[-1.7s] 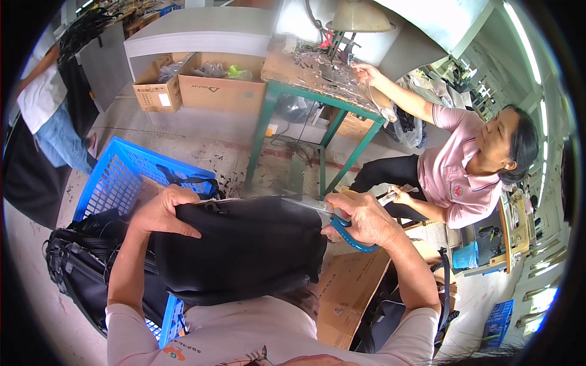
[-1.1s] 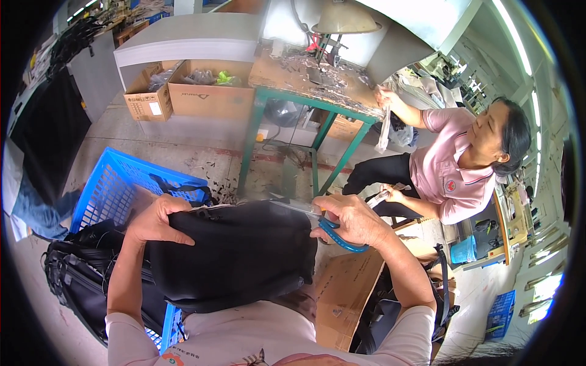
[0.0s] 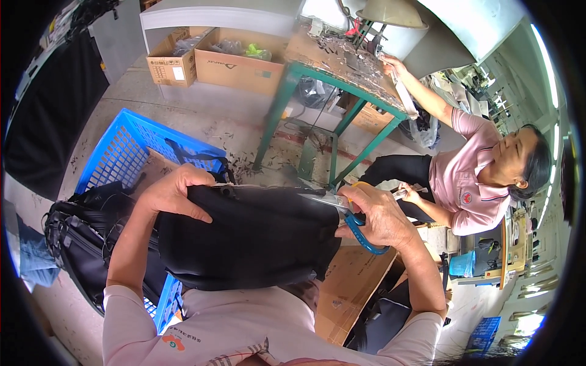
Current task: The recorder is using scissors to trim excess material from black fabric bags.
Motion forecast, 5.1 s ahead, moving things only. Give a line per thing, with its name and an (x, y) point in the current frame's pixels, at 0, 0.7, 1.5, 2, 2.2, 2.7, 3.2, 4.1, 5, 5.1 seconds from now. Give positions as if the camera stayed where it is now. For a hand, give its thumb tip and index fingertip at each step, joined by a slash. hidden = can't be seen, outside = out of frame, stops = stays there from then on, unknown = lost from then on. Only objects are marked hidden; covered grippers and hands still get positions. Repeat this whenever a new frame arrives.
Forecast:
blue and yellow handled scissors: (346, 207) (351, 213) (343, 213) (362, 234) (358, 242) (351, 244) (341, 243) (331, 246) (316, 239) (317, 240)
black fabric bag: (247, 235) (248, 236) (243, 237) (257, 248) (256, 248) (254, 247) (248, 253) (244, 251) (236, 249) (235, 249)
left hand: (208, 223)/(211, 203) (210, 223)/(211, 204) (170, 222)/(167, 194) (188, 205)/(194, 187) (187, 205)/(192, 187) (184, 206)/(188, 186) (182, 214)/(183, 196) (182, 222)/(180, 210) (187, 226)/(185, 211) (186, 223)/(185, 211)
right hand: (338, 232)/(344, 195) (344, 228)/(353, 206) (323, 226)/(327, 205) (351, 261)/(355, 221) (351, 269)/(352, 229) (344, 263)/(348, 235) (333, 266)/(336, 234) (323, 266)/(331, 240) (307, 261)/(317, 232) (308, 263)/(318, 233)

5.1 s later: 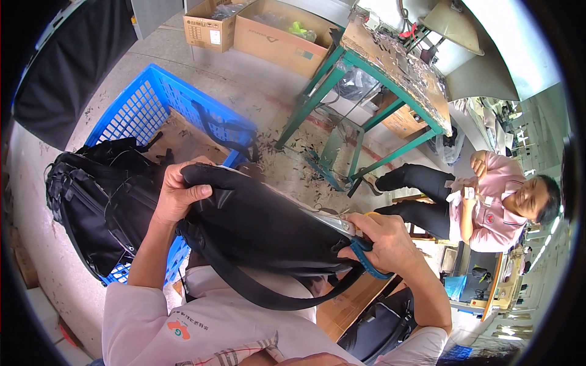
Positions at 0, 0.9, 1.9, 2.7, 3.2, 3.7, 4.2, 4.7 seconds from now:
blue and yellow handled scissors: (353, 232) (341, 224) (332, 202) (316, 218) (423, 331) outside (374, 262) (318, 234)
black fabric bag: (266, 229) (258, 224) (240, 225) (293, 234) (413, 287) (419, 349) (416, 313) (416, 313)
left hand: (214, 191)/(214, 177) (215, 196)/(219, 176) (232, 201)/(238, 178) (233, 202)/(238, 178) (333, 195)/(343, 170) (318, 193)/(322, 183) (213, 182)/(212, 170) (118, 206)/(116, 203)
right hand: (340, 255)/(356, 226) (329, 250)/(341, 215) (321, 234)/(327, 190) (307, 247)/(310, 200) (395, 332)/(411, 314) outside (367, 263)/(379, 252) (313, 244)/(319, 229)

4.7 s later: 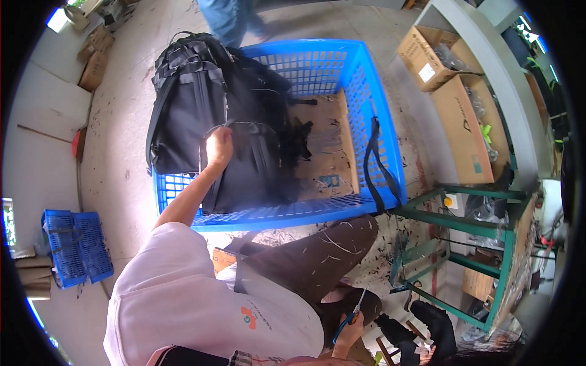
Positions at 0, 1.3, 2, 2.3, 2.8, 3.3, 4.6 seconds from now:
blue and yellow handled scissors: (353, 314) (383, 326) (391, 339) (344, 338) (355, 354) (357, 350) (360, 340)
black fabric bag: (245, 169) (256, 219) outside (379, 350) (370, 328) (379, 339) (374, 325)
left hand: (228, 135)/(227, 130) (208, 100)/(226, 69) (453, 251)/(457, 224) (413, 224)/(422, 213) (423, 213)/(439, 200) (421, 223)/(443, 208) (396, 198)/(428, 173)
right hand: (343, 316)/(358, 311) (377, 318)/(399, 317) (369, 335)/(392, 327) (331, 336)/(349, 329) (335, 353)/(361, 348) (335, 355)/(368, 338) (339, 341)/(371, 333)

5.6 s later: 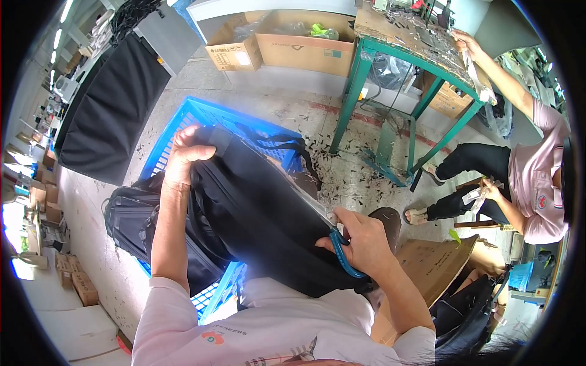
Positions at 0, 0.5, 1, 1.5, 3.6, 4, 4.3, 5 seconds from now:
blue and yellow handled scissors: (334, 228) (331, 220) (325, 217) (321, 211) (320, 172) (317, 170) (321, 170) (328, 157)
black fabric bag: (266, 218) (270, 215) (267, 216) (269, 218) (270, 217) (271, 217) (271, 218) (278, 224)
left hand: (211, 153)/(209, 132) (212, 152)/(210, 128) (215, 154)/(213, 135) (216, 157)/(214, 134) (243, 145)/(244, 123) (246, 146)/(247, 127) (251, 148)/(250, 132) (266, 152)/(265, 136)
right hand: (317, 247)/(336, 212) (313, 239)/(332, 206) (309, 236)/(328, 205) (304, 228)/(324, 198) (306, 195)/(321, 152) (300, 193)/(324, 163) (307, 196)/(324, 158) (317, 186)/(330, 144)

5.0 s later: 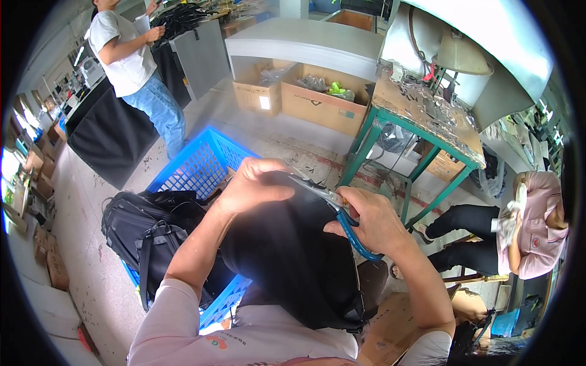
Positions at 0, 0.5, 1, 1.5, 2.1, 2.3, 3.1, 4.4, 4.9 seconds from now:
blue and yellow handled scissors: (341, 207) (338, 194) (413, 182) (411, 263) (418, 252) (419, 256) (414, 266) stops
black fabric bag: (291, 254) (298, 249) (308, 209) (307, 247) (328, 269) (328, 269) (328, 278) (330, 285) (329, 284)
left hand: (291, 195)/(294, 182) (307, 198)/(311, 176) (249, 207)/(249, 194) (289, 223)/(302, 205) (324, 249)/(345, 229) (324, 251)/(346, 232) (329, 267)/(351, 248) (339, 273)/(351, 255) (341, 274)/(347, 254)
right hand: (328, 228)/(344, 197) (321, 214)/(331, 180) (375, 193)/(393, 167) (386, 284)/(402, 244) (407, 278)/(420, 237) (409, 276)/(423, 244) (403, 286)/(418, 252) (409, 290)/(417, 259) (405, 285)/(416, 259)

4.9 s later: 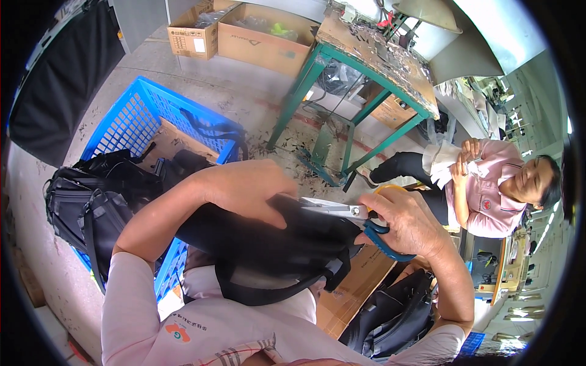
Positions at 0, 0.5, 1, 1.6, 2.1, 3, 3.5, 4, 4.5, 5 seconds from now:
blue and yellow handled scissors: (366, 215) (364, 214) (356, 213) (352, 209) (349, 206) (342, 209) (330, 209) (324, 203) (313, 197) (303, 197)
black fabric bag: (270, 238) (260, 225) (262, 232) (263, 232) (260, 231) (252, 223) (253, 225) (253, 225) (251, 224) (247, 223)
left hand: (283, 226)/(288, 201) (247, 209)/(257, 183) (246, 203)/(252, 193) (250, 209)/(268, 188) (253, 207)/(272, 188) (222, 189)/(218, 172) (223, 188)/(212, 175) stops
right hand: (357, 236)/(368, 207) (351, 240)/(364, 208) (346, 238)/(357, 205) (343, 233)/(354, 200) (339, 225)/(351, 194) (332, 228)/(342, 199) (322, 232)/(332, 198) (315, 226)/(328, 197) (305, 221)/(319, 191) (294, 219)/(306, 188)

